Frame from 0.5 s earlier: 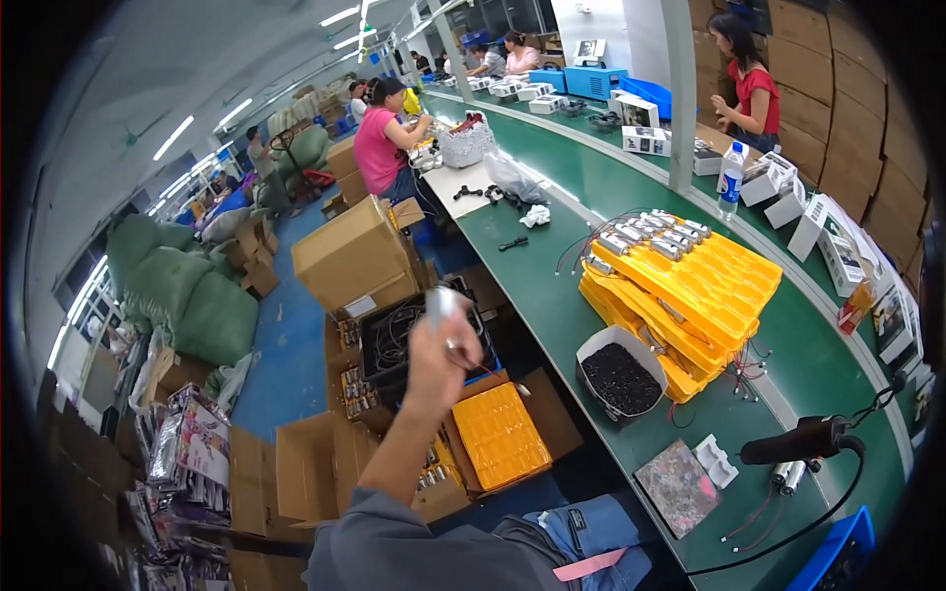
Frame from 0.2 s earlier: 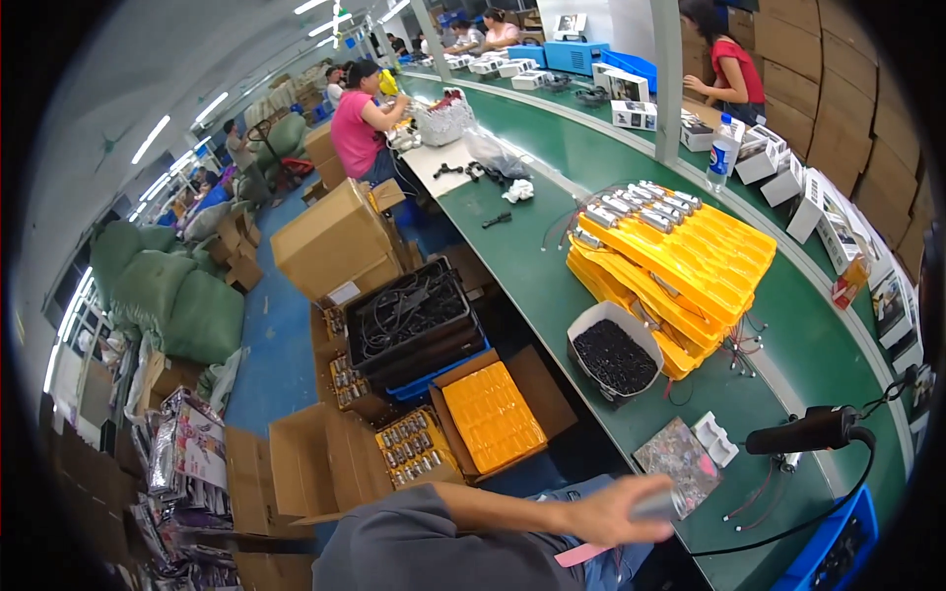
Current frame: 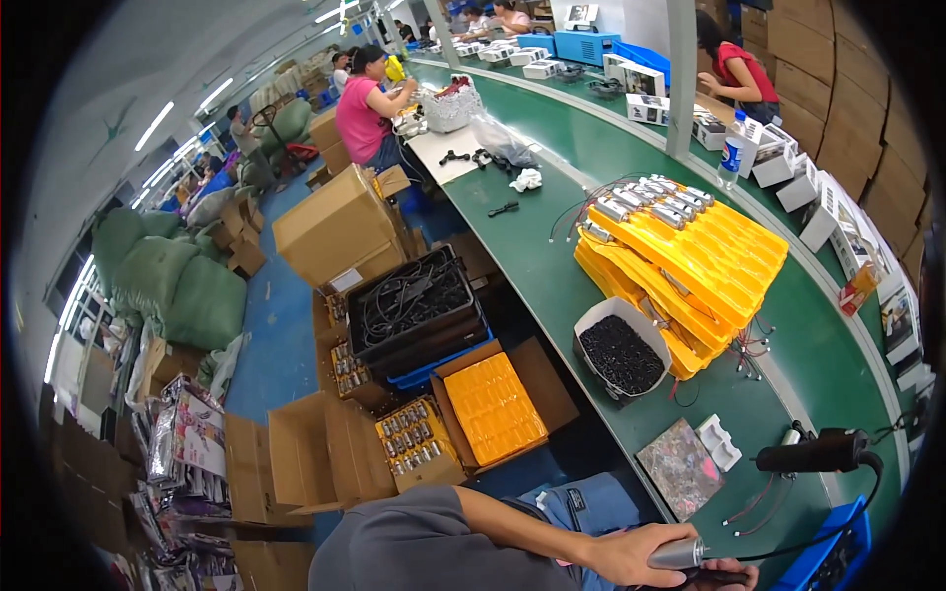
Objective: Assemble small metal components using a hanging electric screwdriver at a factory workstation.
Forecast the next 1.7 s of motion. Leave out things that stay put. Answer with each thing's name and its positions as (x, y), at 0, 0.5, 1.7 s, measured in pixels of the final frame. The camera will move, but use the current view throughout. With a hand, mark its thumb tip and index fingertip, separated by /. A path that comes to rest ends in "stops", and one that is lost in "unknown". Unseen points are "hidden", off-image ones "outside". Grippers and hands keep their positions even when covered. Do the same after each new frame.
silver cylindrical metal component with wires: (676, 554) (641, 526) (641, 538)
left hand: (678, 577)/(697, 544) (642, 540)/(656, 515) (636, 552)/(648, 531)
right hand: outside/(747, 562) (653, 548)/(666, 530) (671, 534)/(665, 525)

